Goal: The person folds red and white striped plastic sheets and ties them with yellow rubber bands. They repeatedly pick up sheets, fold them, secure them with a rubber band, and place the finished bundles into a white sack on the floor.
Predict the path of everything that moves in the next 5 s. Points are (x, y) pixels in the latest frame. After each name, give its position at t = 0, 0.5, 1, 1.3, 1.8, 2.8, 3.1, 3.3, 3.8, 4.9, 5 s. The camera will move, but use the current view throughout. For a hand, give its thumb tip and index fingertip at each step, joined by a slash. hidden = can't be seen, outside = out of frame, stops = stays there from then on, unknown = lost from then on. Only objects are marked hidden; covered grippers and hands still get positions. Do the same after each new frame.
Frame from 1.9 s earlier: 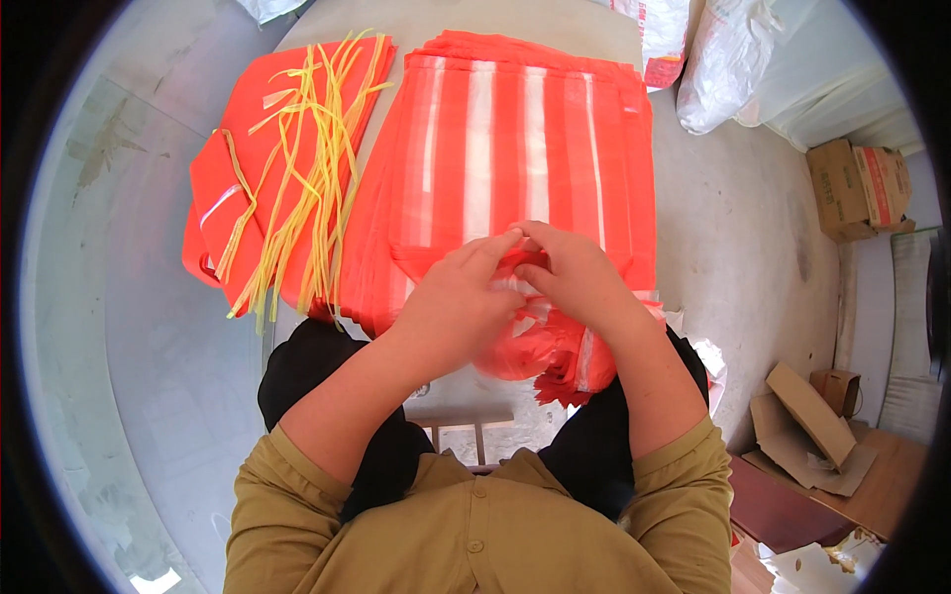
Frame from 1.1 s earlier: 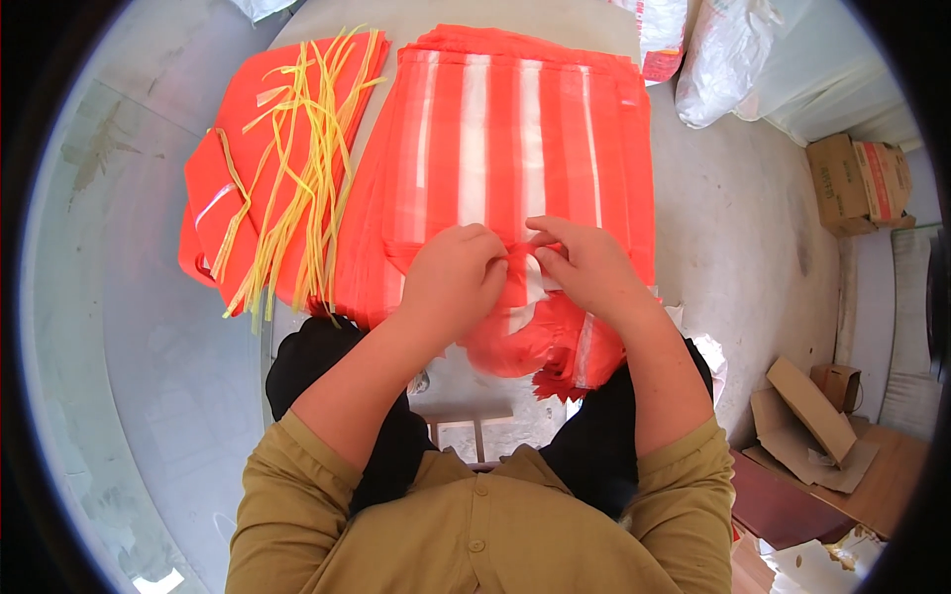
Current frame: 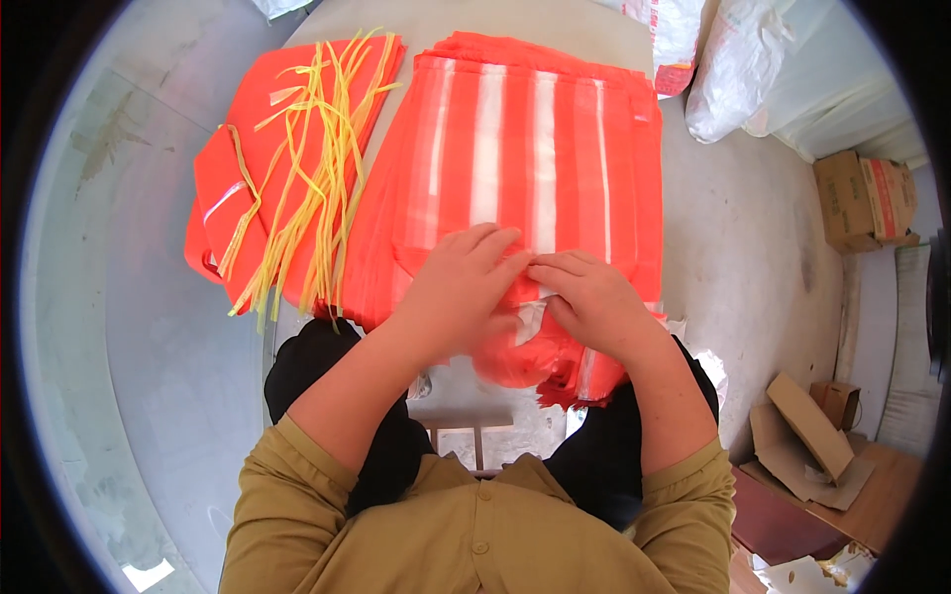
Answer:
red and white striped plastic sheet bundle: (517, 169) (512, 171) (518, 203) (521, 202) (519, 203) (522, 198) (522, 196) (523, 195) (528, 221) (535, 218) (535, 217)
left hand: (510, 298)/(520, 258) (495, 290)/(514, 263) (449, 279)/(434, 265) (431, 258)/(417, 256) (432, 250)/(415, 247) (398, 278)/(422, 239) (396, 270)/(422, 231) (399, 268)/(422, 228) (414, 236)/(408, 237) (464, 264)/(478, 214) (470, 275)/(493, 224)
right hand: (555, 297)/(535, 271) (561, 289)/(541, 263) (566, 272)/(575, 279) (561, 248)/(571, 258) (623, 278)/(622, 254) (621, 302)/(617, 270) (628, 288)/(613, 264) (629, 286)/(613, 261) (644, 260)/(639, 260) (587, 293)/(575, 250) (590, 288)/(574, 242)

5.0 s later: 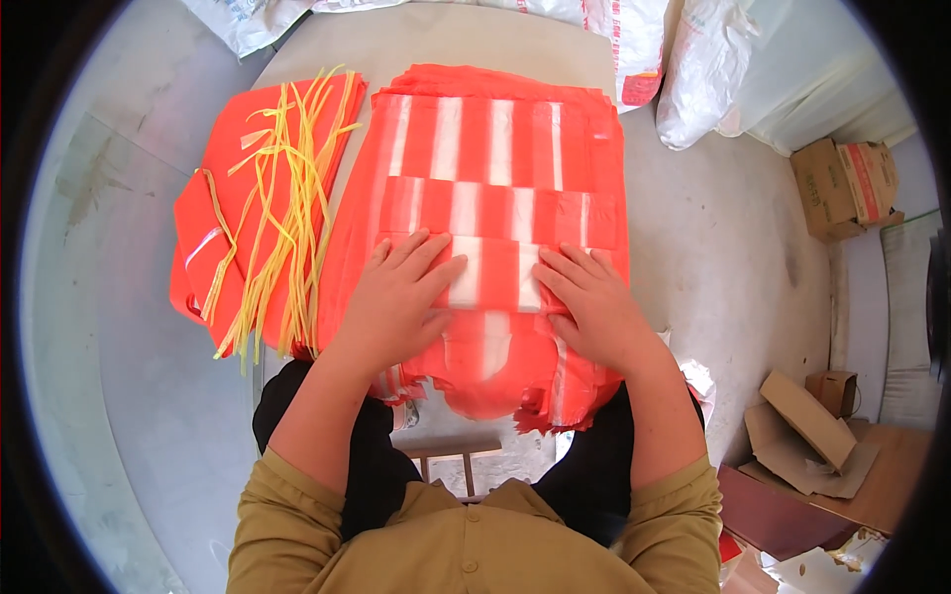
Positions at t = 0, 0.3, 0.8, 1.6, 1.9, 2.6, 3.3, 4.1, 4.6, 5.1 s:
red and white striped plastic sheet bundle: (498, 249) (498, 247) (497, 244) (495, 290) (495, 280) (493, 274) (492, 269) (506, 279) (507, 280) (491, 278)
left hand: (438, 311)/(456, 260) (420, 299)/(438, 249) (407, 296)/(424, 253) (390, 285)/(380, 280) (393, 250)/(377, 255) (466, 319)/(489, 274) (448, 290)/(472, 255) (459, 320)/(462, 256) (503, 340)/(500, 248) (476, 340)/(515, 286)
right hand: (558, 314)/(539, 270) (560, 309)/(542, 266) (599, 299)/(571, 258) (613, 296)/(602, 293) (602, 261)/(606, 272) (524, 316)/(509, 270) (540, 288)/(515, 257) (577, 233)/(585, 203) (544, 226)/(555, 205) (554, 205)/(545, 175)

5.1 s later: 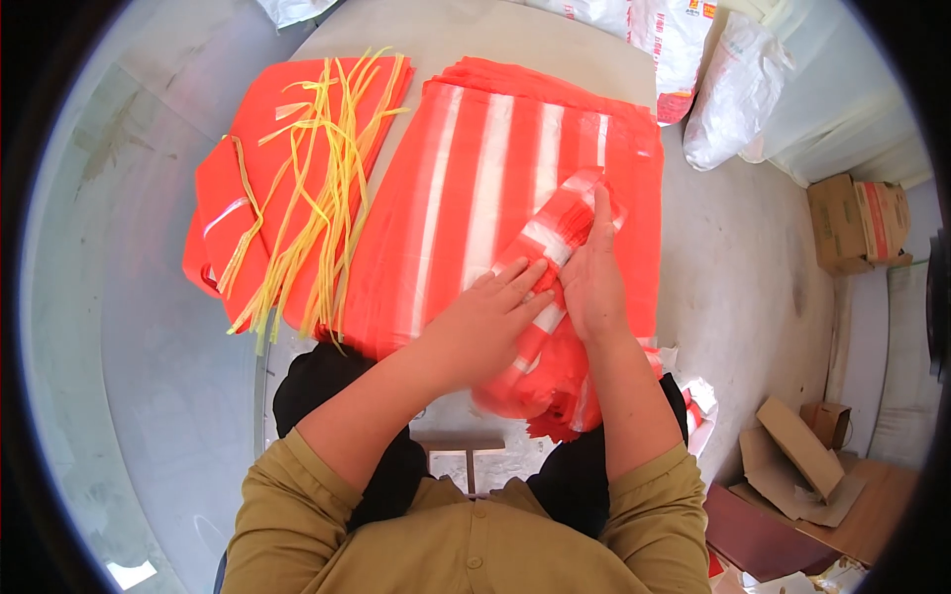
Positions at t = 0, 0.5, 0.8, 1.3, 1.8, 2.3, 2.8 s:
left hand: (507, 339)/(552, 289) (501, 342)/(546, 297) (502, 345)/(544, 296) (514, 347)/(543, 310) (504, 403)/(531, 339) (496, 427)/(539, 360) (529, 464)/(574, 393)

